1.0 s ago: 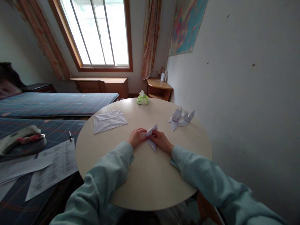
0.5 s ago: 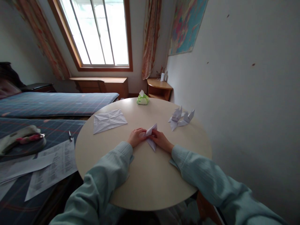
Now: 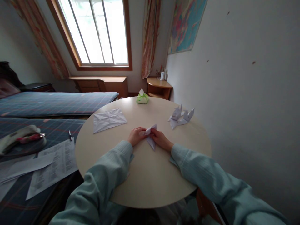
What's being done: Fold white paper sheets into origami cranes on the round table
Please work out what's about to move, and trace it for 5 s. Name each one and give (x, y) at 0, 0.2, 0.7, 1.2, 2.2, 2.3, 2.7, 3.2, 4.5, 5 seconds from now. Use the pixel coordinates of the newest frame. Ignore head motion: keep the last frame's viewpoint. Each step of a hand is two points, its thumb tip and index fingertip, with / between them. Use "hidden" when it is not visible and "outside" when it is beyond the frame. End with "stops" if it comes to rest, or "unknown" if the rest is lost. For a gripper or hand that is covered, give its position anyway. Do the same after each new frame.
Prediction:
right hand: (149, 135)/(148, 135) (148, 137)/(147, 134) (150, 134)/(150, 134) (156, 128)/(158, 124) (149, 137)/(150, 126) (149, 137)/(150, 126) (149, 138)/(150, 126) (149, 140)/(149, 128) (149, 135)/(150, 134) (149, 139)/(148, 138)

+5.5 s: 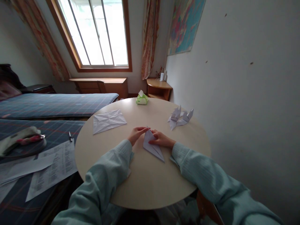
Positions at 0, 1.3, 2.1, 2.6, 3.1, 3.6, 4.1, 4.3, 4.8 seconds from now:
partly folded white origami paper: (151, 143) (151, 143) (151, 139) (150, 138) (150, 137) (150, 138) (149, 137) (150, 137) (150, 141)
left hand: (149, 128)/(150, 129) (149, 127)/(149, 126) (150, 133)/(148, 134) (142, 135)/(147, 136) (146, 147)/(151, 143) (150, 157)/(158, 151) (150, 149)/(148, 136) (148, 148)/(150, 138) (145, 140)/(147, 140)
right hand: (149, 143)/(149, 143) (148, 142)/(150, 143) (149, 136)/(149, 135) (155, 135)/(151, 136) (158, 140)/(151, 139) (158, 139)/(151, 138) (157, 139)/(151, 139) (157, 139)/(151, 139) (155, 139)/(153, 140)

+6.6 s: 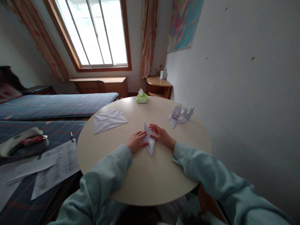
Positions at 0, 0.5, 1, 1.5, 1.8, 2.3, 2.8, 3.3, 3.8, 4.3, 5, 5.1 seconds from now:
partly folded white origami paper: (149, 139) (149, 134) (150, 132) (148, 134) (147, 136) (149, 134) (148, 134) (148, 134) (147, 135) (145, 130) stops
left hand: (148, 143)/(149, 134) (145, 132)/(144, 130) (144, 129)/(149, 130) (146, 132)/(146, 130) (144, 131)/(143, 125) (147, 138)/(147, 129) (146, 137)/(147, 130) (143, 131)/(145, 132) (145, 133)/(143, 126) (145, 127)/(144, 128) (142, 124)/(144, 126) (143, 125)/(144, 126)
right hand: (150, 136)/(148, 126) (152, 129)/(155, 120) (151, 129)/(149, 133) (151, 131)/(149, 130) (151, 133)/(148, 130) (153, 131)/(151, 129) (152, 131)/(150, 129) (153, 130)/(150, 132) (150, 132)/(151, 128) (148, 128)/(146, 127) (149, 127)/(148, 125) (149, 127)/(148, 125)

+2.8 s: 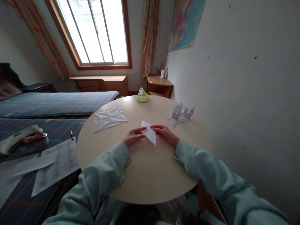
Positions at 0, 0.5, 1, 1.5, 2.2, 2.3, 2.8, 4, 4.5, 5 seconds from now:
partly folded white origami paper: (149, 133) (148, 133) (147, 133) (145, 128) (147, 128) (147, 128) (147, 129) (141, 131) (142, 133) (146, 129)
left hand: (147, 136)/(147, 128) (143, 129)/(145, 131) (145, 131)/(143, 125) (145, 126)/(144, 126) (142, 123)/(144, 125) (143, 123)/(144, 125) (146, 127)/(145, 126) (143, 130)/(141, 128) (143, 131)/(141, 130) (147, 132)/(144, 130)
right hand: (153, 130)/(151, 128) (153, 128)/(150, 131) (150, 131)/(151, 127) (148, 127)/(146, 125) (149, 126)/(148, 123) (149, 126)/(148, 123) (148, 126)/(151, 124) (145, 130)/(150, 135) (145, 130)/(148, 134) (146, 128)/(150, 133)

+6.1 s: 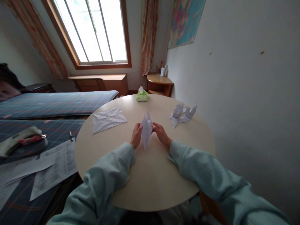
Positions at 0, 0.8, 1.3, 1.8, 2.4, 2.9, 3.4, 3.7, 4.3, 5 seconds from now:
partly folded white origami paper: (147, 129) (146, 130) (146, 133) (146, 136) (146, 143) (146, 143) (145, 132) (145, 135) (149, 136) (149, 136)
left hand: (143, 125)/(144, 127) (144, 128)/(142, 124) (145, 128)/(144, 128) (148, 131)/(146, 130) (145, 125)/(145, 125) (145, 126)/(145, 126) (146, 127)/(145, 124) (144, 132)/(146, 129) (149, 142)/(150, 138) (145, 137)/(150, 139)
right hand: (151, 125)/(151, 130) (149, 128)/(148, 128) (149, 129)/(150, 128) (149, 131)/(151, 132) (148, 139)/(150, 138) (148, 139)/(150, 139) (148, 130)/(150, 130) (153, 124)/(156, 124) (153, 142)/(152, 137) (152, 137)/(149, 134)

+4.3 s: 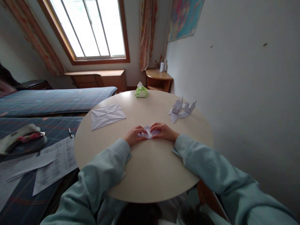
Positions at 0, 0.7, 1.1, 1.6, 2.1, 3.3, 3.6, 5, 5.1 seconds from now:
left hand: (148, 139)/(149, 135) (144, 133)/(149, 136) (147, 135)/(147, 132) (146, 135)/(150, 136) (148, 136)/(150, 134) (147, 131)/(149, 131) (149, 131)/(143, 136) (149, 138)/(152, 132) (148, 136)/(152, 132)
right hand: (152, 138)/(150, 133) (151, 133)/(147, 131) (152, 132)/(152, 135) (155, 141)/(152, 137) (153, 136)/(151, 134) (154, 131)/(152, 131) (152, 130)/(156, 133) (154, 138)/(151, 134) (154, 136)/(152, 135)

